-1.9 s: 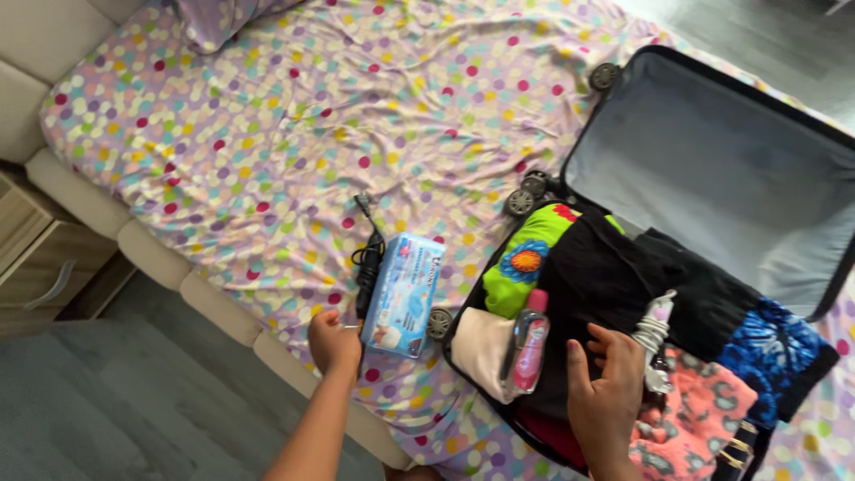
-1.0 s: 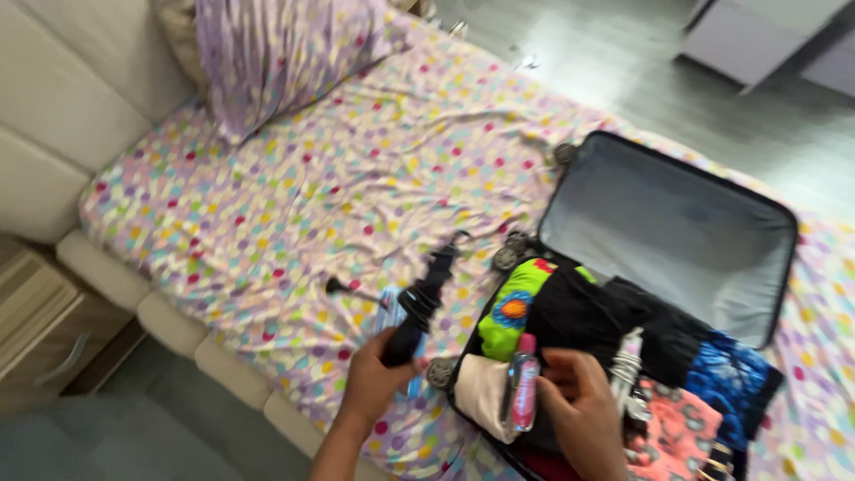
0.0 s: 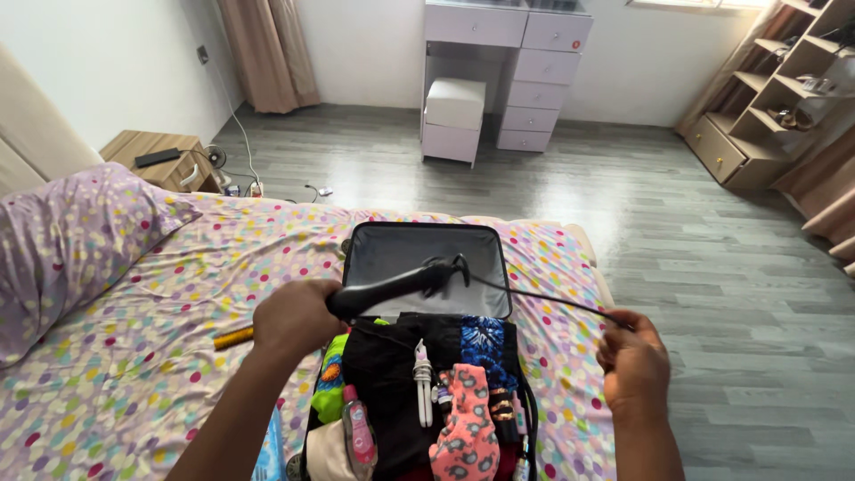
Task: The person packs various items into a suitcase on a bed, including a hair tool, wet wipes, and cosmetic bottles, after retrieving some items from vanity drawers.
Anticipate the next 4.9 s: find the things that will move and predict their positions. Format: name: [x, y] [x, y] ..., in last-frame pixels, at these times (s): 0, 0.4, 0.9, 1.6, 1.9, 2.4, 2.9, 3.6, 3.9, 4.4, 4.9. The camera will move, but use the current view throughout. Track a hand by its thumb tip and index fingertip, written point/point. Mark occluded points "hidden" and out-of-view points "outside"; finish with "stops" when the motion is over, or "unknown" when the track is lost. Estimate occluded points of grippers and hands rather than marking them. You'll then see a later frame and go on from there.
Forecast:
black and gold electric hot comb: [345, 303] [353, 270] [420, 295] [291, 281] [256, 263] [449, 277] [442, 312] [436, 295] [460, 308] [479, 279] [448, 286]
left hand: [344, 327]/[341, 295] [345, 267]/[349, 262] [430, 325]/[426, 283] [307, 295]/[299, 281] [271, 280]/[262, 266] [477, 304]/[468, 261] [454, 335]/[483, 314] [448, 316]/[475, 297] [465, 342]/[500, 315] [467, 297]/[476, 301] [465, 287]/[467, 288]
right hand: [612, 329]/[617, 318] [589, 393]/[578, 367] [536, 313]/[542, 285] [766, 372]/[772, 358] [715, 380]/[718, 365] [551, 308]/[553, 277] [529, 313]/[524, 306] [510, 330]/[504, 317] [519, 320]/[494, 325] [526, 317]/[498, 318] [529, 324]/[503, 328]

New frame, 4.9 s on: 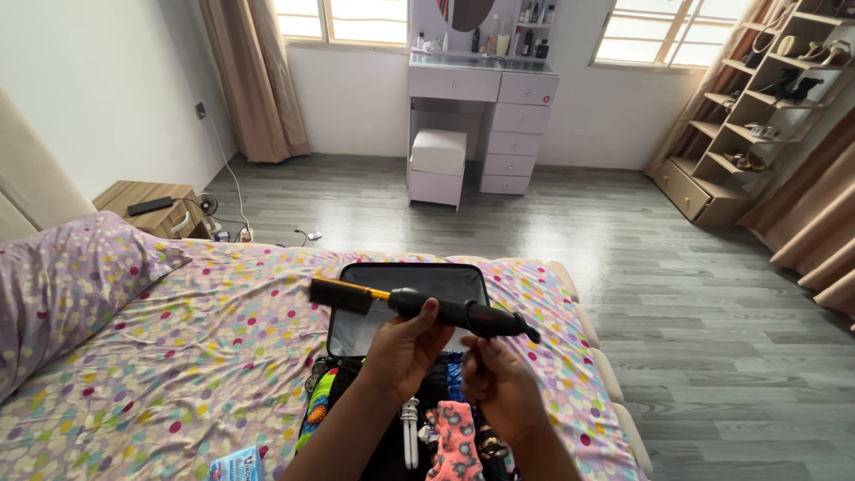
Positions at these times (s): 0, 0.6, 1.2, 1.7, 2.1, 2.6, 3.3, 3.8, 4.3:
black and gold electric hot comb: [417, 306] [411, 312] [381, 297] [389, 288] [410, 317] [387, 285] [404, 301] [386, 316] [403, 323]
left hand: [430, 305]/[433, 307] [433, 331]/[435, 319] [408, 313]/[395, 304] [403, 292]/[403, 285] [429, 332]/[423, 326] [424, 290]/[415, 284] [403, 294]/[414, 296] [415, 311]/[414, 320] [430, 320]/[425, 335]
right hand: [491, 338]/[467, 343] [470, 323]/[476, 324] [444, 356]/[445, 355] [436, 372]/[425, 357] [477, 332]/[472, 325] [434, 364]/[430, 362] [458, 344]/[453, 339] [452, 344]/[453, 335] [489, 334]/[489, 325]

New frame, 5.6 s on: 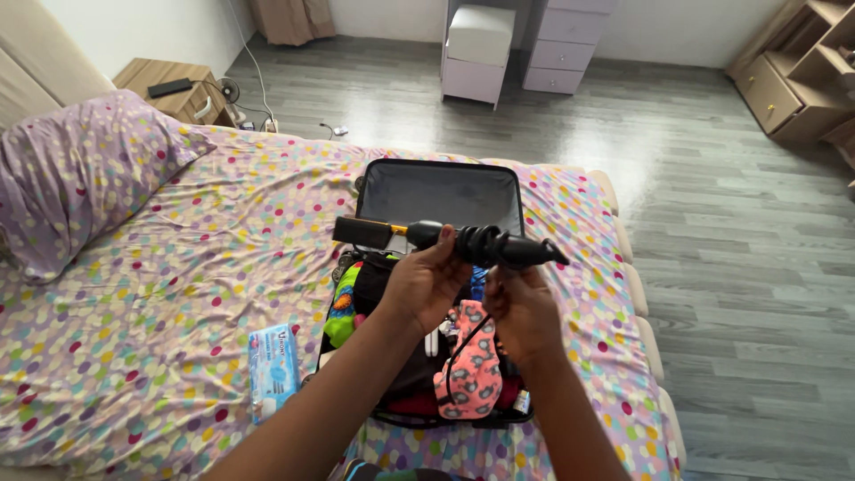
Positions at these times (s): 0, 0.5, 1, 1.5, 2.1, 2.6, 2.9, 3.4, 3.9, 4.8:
black and gold electric hot comb: [438, 238] [414, 234] [468, 267] [414, 243] [449, 247] [436, 286] [437, 359] [440, 370] [420, 361] [413, 346]
left hand: [444, 233]/[453, 237] [453, 239]/[435, 232] [475, 268]/[480, 273] [442, 241]/[428, 239] [451, 240]/[460, 247] [469, 303]/[456, 273] [452, 366]/[454, 339] [467, 371]/[457, 375] [445, 371]/[434, 365] [419, 374]/[402, 351]
right hand: [506, 265]/[502, 261] [489, 284]/[492, 274] [525, 282]/[520, 276] [497, 290]/[493, 279] [495, 280]/[495, 267] [506, 282]/[479, 286] [489, 325]/[461, 339] [500, 395]/[486, 385] [473, 410]/[469, 402] [418, 372]/[422, 331]

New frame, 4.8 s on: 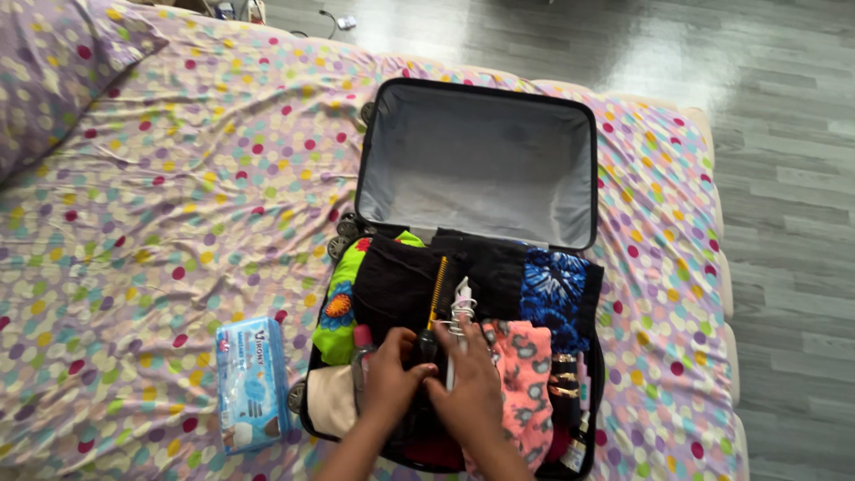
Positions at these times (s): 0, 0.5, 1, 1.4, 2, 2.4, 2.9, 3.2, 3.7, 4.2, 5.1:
black and gold electric hot comb: [427, 345] [424, 339] [430, 336] [385, 282] stops
blue pack of wipes: [251, 383] [251, 383] [251, 383] [251, 383] [228, 377] [242, 378] [304, 329] [526, 240] [508, 239] [501, 246] [516, 241]
left hand: [432, 370]/[411, 338] [423, 359]/[416, 320] [413, 392]/[415, 347] [325, 407]/[304, 375] [276, 411]/[217, 410] [283, 407]/[212, 412] [297, 386]/[287, 303] [460, 258]/[487, 194] [498, 216]/[484, 201] [496, 211]/[476, 205] [522, 215]/[508, 197]
right hand: [432, 378]/[441, 325] [420, 374]/[422, 326] [424, 379]/[424, 326] [438, 392]/[445, 340] [473, 386]/[483, 360] [484, 450]/[488, 436] [420, 344]/[442, 297] [559, 248]/[586, 200] [536, 230]/[556, 223] [540, 214]/[553, 219] [562, 220]/[581, 219]

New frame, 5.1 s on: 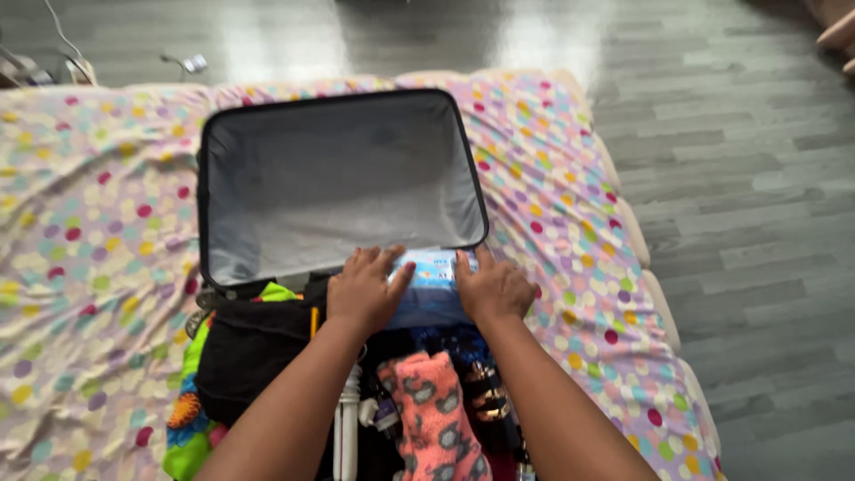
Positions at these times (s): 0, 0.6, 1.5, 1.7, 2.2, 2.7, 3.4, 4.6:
blue pack of wipes: [427, 285] [428, 304] [428, 304] [428, 304] [428, 304] [428, 304] hidden hidden
left hand: [413, 268]/[398, 247] [308, 380]/[347, 331] outside outside outside outside outside outside
right hand: [462, 259]/[485, 248] [615, 383]/[570, 353] outside outside outside outside outside outside

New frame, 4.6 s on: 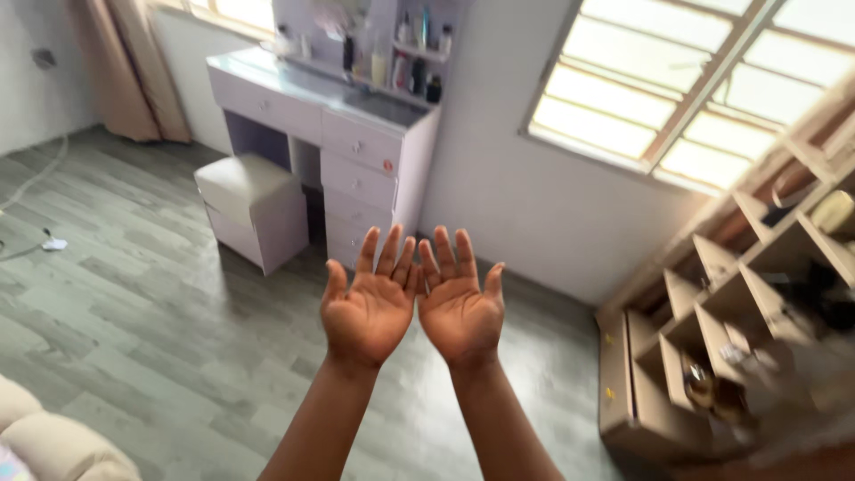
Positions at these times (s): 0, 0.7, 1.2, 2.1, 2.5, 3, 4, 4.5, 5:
white and green cosmetic tube: [306, 47] [306, 47] [306, 47] [306, 47] [306, 47] [306, 47] [299, 36] stops
left hand: [328, 257]/[374, 228] [356, 113]/[385, 99] [354, 49]/[377, 41] [338, 33]/[356, 30] [333, 32]/[351, 29] [321, 44]/[321, 45] [306, 39]/[294, 31] [308, 44]/[296, 39] [306, 29]/[299, 32]
right hand: [502, 264]/[460, 233] [464, 112]/[438, 97] [443, 55]/[423, 42] [411, 39]/[395, 34] [397, 39]/[381, 36] [380, 35]/[365, 33] [381, 48]/[368, 54] [385, 58]/[371, 61] [381, 60]/[369, 65]

